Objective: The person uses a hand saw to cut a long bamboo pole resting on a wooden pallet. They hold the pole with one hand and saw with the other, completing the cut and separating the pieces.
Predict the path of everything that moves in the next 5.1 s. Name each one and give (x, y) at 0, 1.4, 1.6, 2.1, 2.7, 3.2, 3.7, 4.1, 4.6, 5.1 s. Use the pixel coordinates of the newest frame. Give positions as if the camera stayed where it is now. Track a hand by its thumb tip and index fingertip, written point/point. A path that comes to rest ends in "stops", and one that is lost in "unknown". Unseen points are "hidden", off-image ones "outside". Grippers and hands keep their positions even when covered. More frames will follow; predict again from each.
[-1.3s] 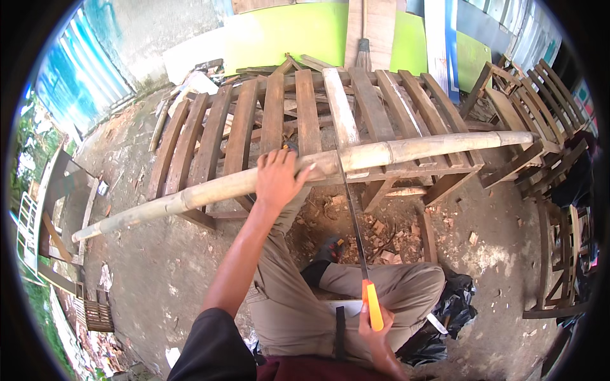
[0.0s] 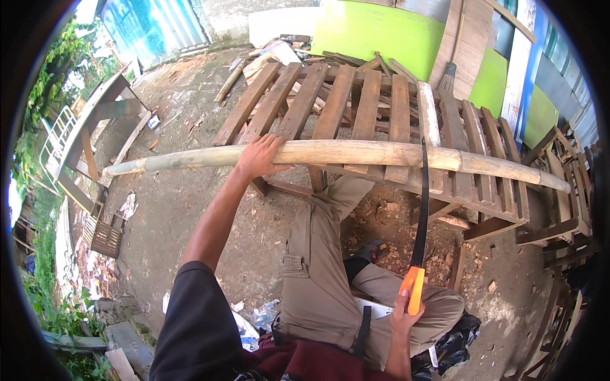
long split bamboo pole: (338, 152) (391, 144) (389, 146) (388, 147) stops
hand saw with orange handle: (419, 243) (419, 224) (420, 214) (414, 251) (413, 200) (424, 155) (409, 261) (421, 166) (425, 187) (411, 229)
left hand: (292, 168)/(282, 137) (404, 136)/(394, 131) (401, 138)/(391, 135) (398, 134)/(386, 132) (396, 133)/(387, 133) stops
right hand: (403, 292)/(400, 302) (398, 282)/(404, 273) (402, 277)/(405, 262) (399, 297)/(400, 300) (399, 237)/(397, 243) (416, 192)/(414, 201) (389, 319)/(388, 318) (408, 204)/(406, 209) (417, 234)/(412, 240) (395, 275)/(395, 278)

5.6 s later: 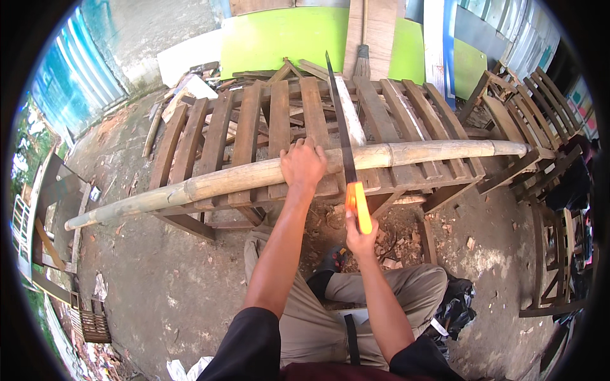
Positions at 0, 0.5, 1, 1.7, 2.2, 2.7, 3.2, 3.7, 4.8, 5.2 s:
long split bamboo pole: (310, 165) (317, 161) (324, 152) (321, 163) (323, 166) (324, 158) (317, 158) stops
hand saw with orange handle: (349, 170) (375, 245) (373, 235) (377, 242) (376, 240) (372, 235) (367, 216) (367, 219) (357, 200) (376, 260)
left hand: (315, 147)/(309, 148) (315, 146)/(302, 150) (333, 150)/(318, 144) (341, 180)/(313, 151) (335, 180)/(321, 151) (330, 157)/(313, 147) (333, 147)/(314, 148) (328, 148)/(315, 149) stops
right hand: (345, 213)/(347, 220) (369, 303)/(371, 303) (368, 288)/(371, 287) (373, 298)/(375, 298) (372, 295)/(375, 294) (369, 288)/(372, 288) (368, 271)/(369, 269) (371, 276)/(371, 280) (356, 246)/(355, 252) (379, 316)/(381, 320)

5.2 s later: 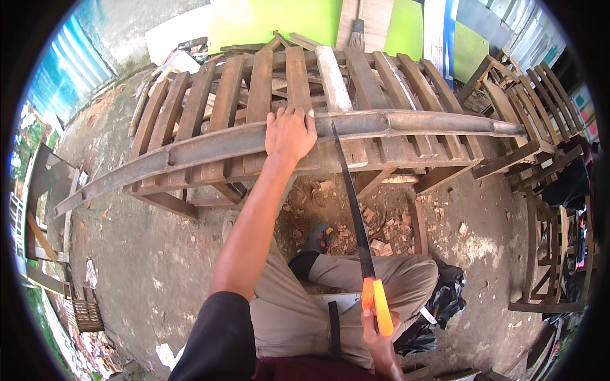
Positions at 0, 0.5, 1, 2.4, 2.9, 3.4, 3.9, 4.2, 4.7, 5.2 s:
long split bamboo pole: (298, 131) (297, 120) (296, 122) (291, 125) (289, 130) (294, 128) (297, 128) (295, 128) (294, 146) (301, 153)
hand saw with orange handle: (362, 244) (358, 220) (353, 196) (343, 137) (341, 146) (363, 201) (343, 155) (347, 135) (355, 194) (350, 205)
left hand: (310, 114)/(300, 119) (305, 105)/(296, 112) (308, 106)/(299, 113) (309, 112)/(300, 117) (310, 112)/(302, 116) (310, 111)/(302, 115) (310, 111)/(302, 116) (309, 114)/(302, 114) (316, 159)/(310, 135) (298, 173)/(272, 142)
right hand: (363, 306)/(365, 310) (360, 277)/(362, 276) (356, 253)/(358, 258) (348, 189)/(348, 200) (346, 196)/(347, 200) (367, 255)/(365, 261) (340, 201)/(340, 207) (358, 187)/(358, 196) (355, 249)/(354, 251) (343, 258)/(344, 263)

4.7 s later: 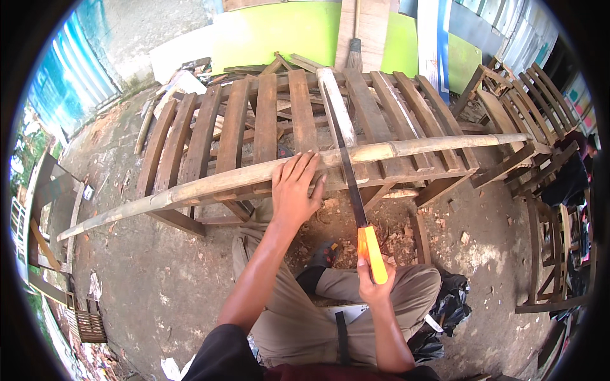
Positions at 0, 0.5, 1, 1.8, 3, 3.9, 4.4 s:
long split bamboo pole: (300, 165) (306, 171) (305, 156) (305, 157) (307, 153) (308, 151) (310, 164)
hand saw with orange handle: (357, 208) (353, 219) (352, 214) (367, 226) (365, 195) (350, 179) (349, 210)
left hand: (321, 177)/(315, 155) (304, 190)/(279, 161) (300, 176)/(274, 156) (303, 170)/(300, 152) (298, 166)/(295, 150) (296, 164)/(297, 148) (321, 162)/(297, 157)
right hand: (359, 259)/(359, 261) (348, 269)/(349, 274) (348, 269)/(349, 275) (373, 276)/(373, 282) (376, 253)/(374, 259) (351, 226)/(351, 228) (347, 256)/(349, 264)

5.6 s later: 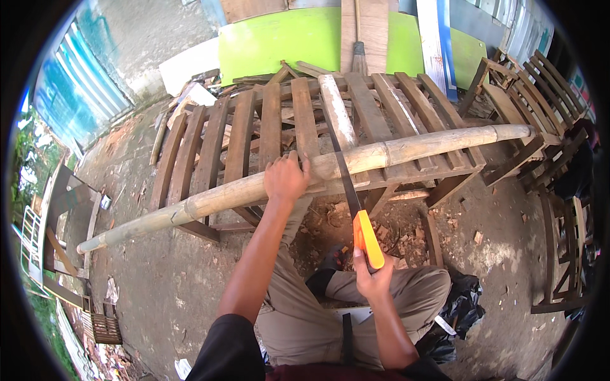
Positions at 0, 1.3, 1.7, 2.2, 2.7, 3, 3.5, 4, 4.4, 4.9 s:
long split bamboo pole: (311, 170) (306, 171) (306, 174) (307, 170) (317, 170) (318, 165) stops
hand saw with orange handle: (353, 200) (353, 199) (363, 210) (348, 176) (365, 227) (343, 181) (358, 251) (336, 167) (338, 177) (354, 240)
left hand: (305, 158)/(294, 164) (299, 156)/(292, 157) (301, 158)/(297, 160) (301, 152)/(296, 156) (299, 155)/(295, 156) (294, 155)/(291, 157) (293, 154)/(290, 154) stops
right hand: (354, 249)/(356, 255) (361, 253)/(364, 265) (374, 270)/(373, 279) (346, 224)/(348, 231) (369, 282)/(368, 288) (344, 225)/(345, 234) (361, 297)/(361, 299) (333, 214)/(334, 212) (334, 215)/(335, 218) (357, 288)/(358, 288)

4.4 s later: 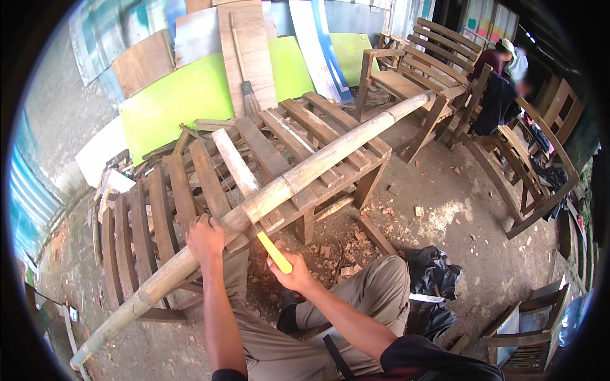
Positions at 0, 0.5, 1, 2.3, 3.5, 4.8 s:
long split bamboo pole: (238, 218) (235, 221) (230, 222) (225, 229) (227, 221) (225, 218)
hand saw with orange handle: (254, 226) (294, 275) (263, 232) (316, 277) (277, 261) (256, 224)
left hand: (208, 221)/(208, 223) (207, 222)/(206, 225) (209, 220)/(206, 221) (215, 217)/(210, 220) (220, 217)/(204, 222) (221, 204)/(216, 220)
right hand: (266, 261)/(268, 262) (318, 313)/(319, 312) (289, 273)/(291, 274) (346, 316)/(350, 321) (293, 303)/(299, 308) (286, 270)/(292, 278)

